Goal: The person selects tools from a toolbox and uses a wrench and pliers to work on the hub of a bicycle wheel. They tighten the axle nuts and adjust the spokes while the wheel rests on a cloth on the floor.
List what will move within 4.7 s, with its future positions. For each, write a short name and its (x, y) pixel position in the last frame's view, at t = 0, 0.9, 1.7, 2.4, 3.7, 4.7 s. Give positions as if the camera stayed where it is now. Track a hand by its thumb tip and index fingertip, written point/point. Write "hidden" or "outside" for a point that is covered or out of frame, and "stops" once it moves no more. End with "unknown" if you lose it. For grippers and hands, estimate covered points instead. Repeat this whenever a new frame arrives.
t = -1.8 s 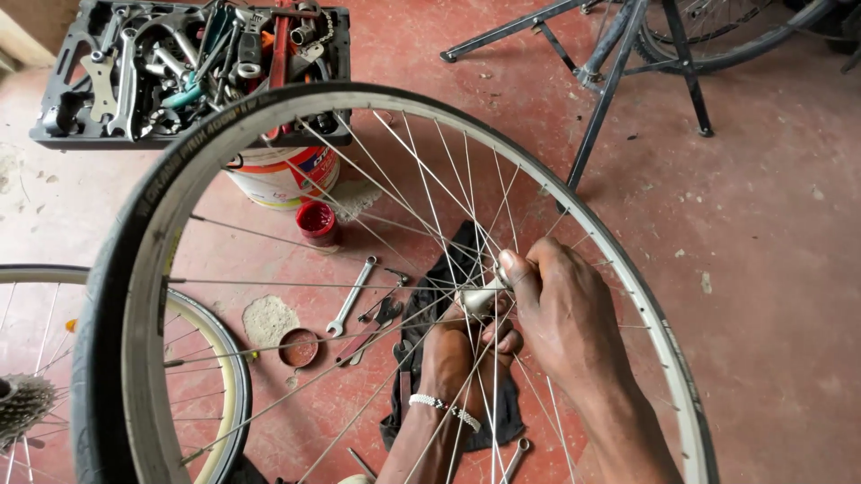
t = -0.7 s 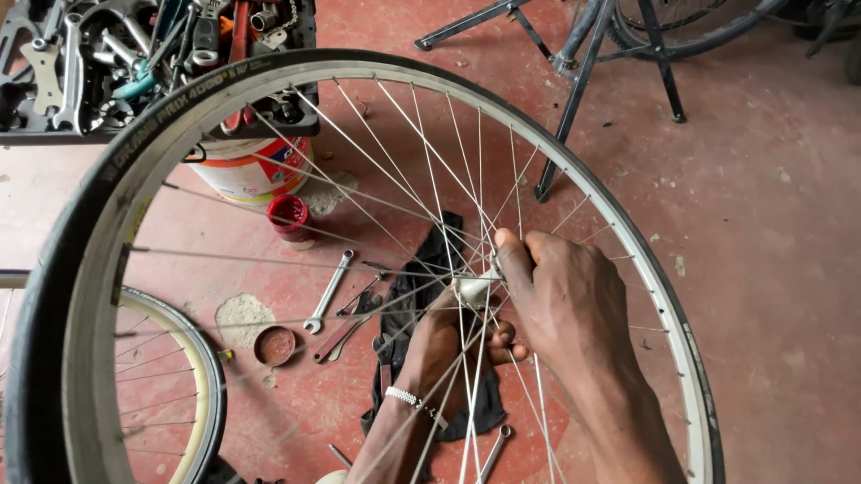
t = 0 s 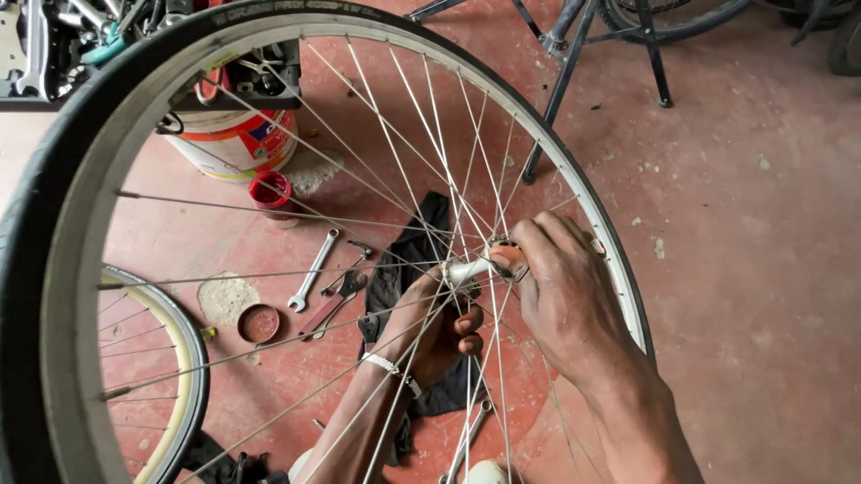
silver-rimmed bicycle wheel with black tire: (336, 269) (345, 282) (359, 287) (366, 273) (544, 256) (492, 253)
left hand: (452, 264)/(462, 276) (455, 274)/(455, 268) (456, 273)/(474, 277) (453, 265)/(451, 269) (419, 271)/(421, 253) (314, 387)/(301, 391)
right hand: (496, 252)/(518, 259) (514, 232)/(531, 287) (531, 273)/(548, 268) (521, 248)/(532, 265) (488, 252)/(482, 272) (491, 235)/(488, 251)

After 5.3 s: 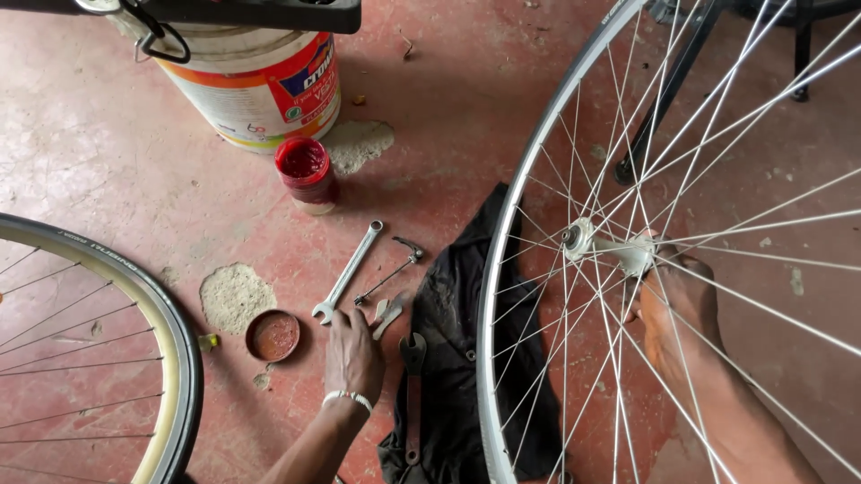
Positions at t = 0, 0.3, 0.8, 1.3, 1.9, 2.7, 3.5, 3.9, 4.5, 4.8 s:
silver-rimmed bicycle wheel with black tire: (646, 253) (658, 246) (647, 244) (650, 239) (650, 239) (652, 231) (640, 213) (639, 203) (648, 206) (649, 202)
black cone wrench with red handle: (370, 320) (376, 322) (387, 326) (358, 364) stops
black cone wrench with red handle: (413, 397) (413, 397) (413, 397) hidden hidden (550, 241) (539, 220) (528, 223) (556, 201) (553, 199)
left hand: (367, 338)/(362, 325) (430, 320)/(419, 303) (395, 337)/(387, 326) (416, 387)/(396, 379) (426, 279)/(419, 229) (559, 262)/(549, 207) (531, 271)/(524, 179) (537, 259)/(524, 172) (553, 261)/(554, 176) (539, 265)/(544, 175)
right hand: (643, 236)/(638, 261) (652, 230)/(633, 267) (654, 227)/(636, 253) (647, 223)/(628, 261) (644, 216)/(624, 257) (663, 195)/(633, 249) (634, 210)/(596, 212) (617, 208)/(600, 210) (647, 201)/(639, 228) (636, 238)/(635, 216)

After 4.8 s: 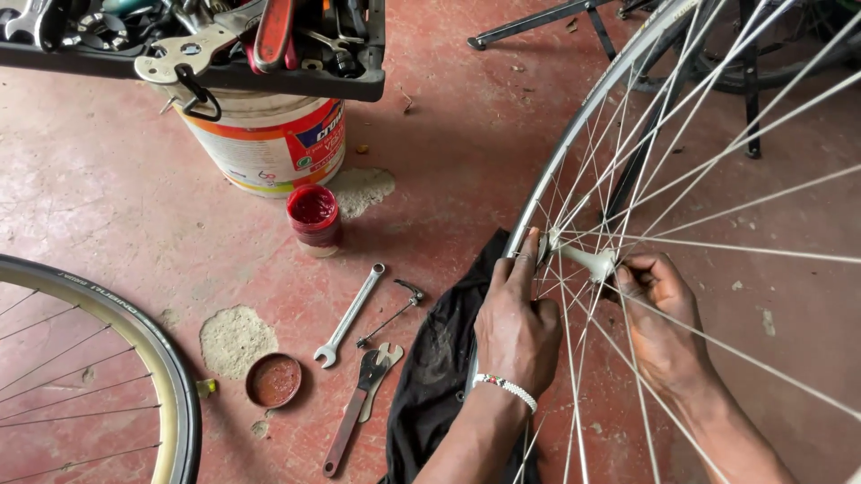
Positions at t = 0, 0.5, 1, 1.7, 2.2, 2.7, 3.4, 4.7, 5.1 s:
silver-rimmed bicycle wheel with black tire: (626, 255) (464, 249) (404, 242) (412, 246) (406, 242) (402, 238) (406, 235) (402, 243) (396, 239)
black cone wrench with red handle: (541, 255) (516, 268) (492, 280) (491, 275) (483, 274) (481, 272) (491, 275) stops
left hand: (531, 312)/(533, 232) (509, 314)/(486, 240) (489, 313)/(495, 236) (497, 307)/(493, 234) (488, 303)/(485, 232) (485, 300)/(481, 229) (492, 304)/(491, 228) (491, 308)/(490, 231) (485, 306)/(483, 229)
right hand: (617, 287)/(615, 266) (548, 266)/(542, 267) (571, 256)/(563, 272) (552, 274)/(562, 252) (561, 251)/(558, 257) (547, 266)/(557, 249) (577, 237)/(556, 276) (558, 251)/(550, 273) (568, 240)/(555, 267)

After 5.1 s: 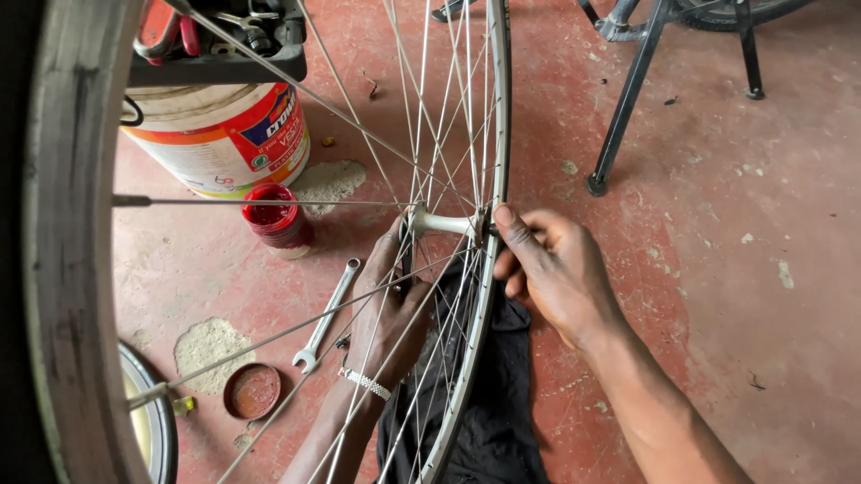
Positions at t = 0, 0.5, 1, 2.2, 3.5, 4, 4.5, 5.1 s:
silver-rimmed bicycle wheel with black tire: (309, 231) (302, 236) (295, 238) (297, 241) (293, 242) (297, 245) (282, 245) (290, 249)
black cone wrench with red handle: (405, 262) (403, 262) (395, 261) (398, 266) (397, 267) (393, 270) (382, 270) (389, 269)
thin dark metal axle: hidden hidden (485, 227) (482, 230) (488, 229) (501, 235) (528, 302) (447, 369)
left hand: (420, 293)/(410, 211) (416, 292)/(406, 215) (405, 287)/(400, 219) (413, 294)/(407, 215) (415, 297)/(405, 219) (417, 299)/(405, 219) (415, 281)/(409, 261) (409, 297)/(395, 224)
right hand: (497, 212)/(494, 242) (482, 225)/(486, 220) (465, 245)/(481, 204) (479, 226)/(496, 208) (483, 234)/(489, 224) (493, 247)/(504, 229) (563, 286)/(568, 281) (462, 358)/(463, 353)

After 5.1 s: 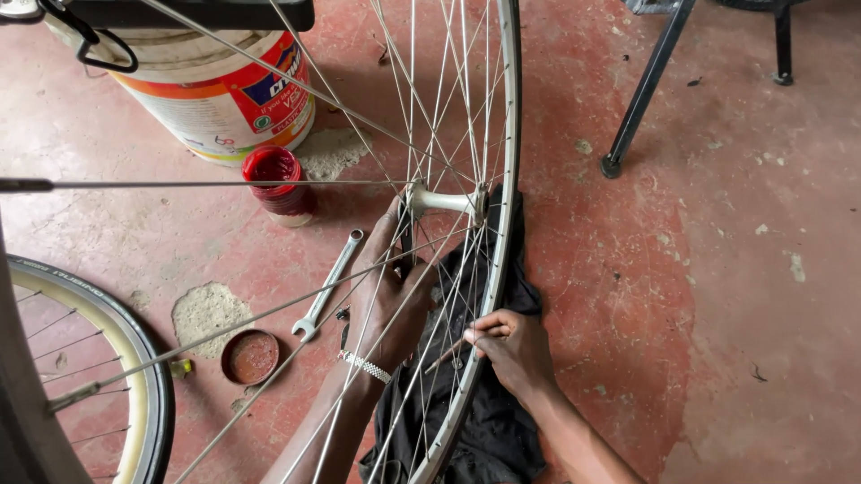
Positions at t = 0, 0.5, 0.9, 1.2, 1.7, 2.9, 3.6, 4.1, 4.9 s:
silver-rimmed bicycle wheel with black tire: (296, 215) (313, 213) (356, 240) (428, 344) (439, 350) (410, 349) (430, 359) (434, 354) (458, 344)
black cone wrench with red handle: (405, 239) (439, 226) (448, 308) (452, 337) (455, 364) (464, 472) stops
left hand: (422, 272)/(409, 193) (448, 263)/(429, 186) (506, 339)/(498, 267) (492, 387)/(492, 347) (453, 378)/(453, 358) (453, 344)/(458, 333) (448, 354)/(452, 339) (439, 381)/(451, 362) unknown
right hand: (471, 338)/(472, 333) (510, 270)/(490, 306) (580, 330)/(576, 378) (551, 368)/(554, 405) (541, 359)/(542, 413) (541, 363)/(544, 412) (541, 367)/(546, 425) (544, 366)/(548, 421) (533, 367)/(524, 403)

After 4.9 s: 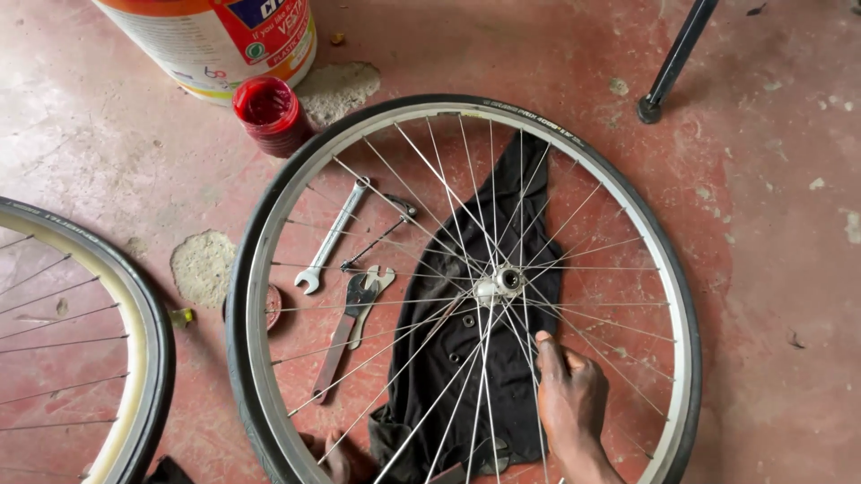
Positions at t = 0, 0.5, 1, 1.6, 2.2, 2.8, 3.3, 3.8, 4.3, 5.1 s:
silver-rimmed bicycle wheel with black tire: (464, 309) (478, 313) (484, 307) (475, 307) (475, 295) (476, 296) (482, 294) (480, 299) stops
screwdriver with yellow and black handle: hidden hidden hidden (526, 374) (520, 396) (492, 400) (497, 402) (497, 372) (502, 368) (544, 371)
right hand: (546, 337)/(533, 374) (545, 339)/(544, 388) (530, 345)/(536, 384) (526, 355)/(511, 396) (512, 361)/(503, 398) (507, 363)/(492, 385) (506, 370)/(499, 384) (490, 386)/(488, 383) (499, 366)/(497, 384) (540, 340)/(530, 371)

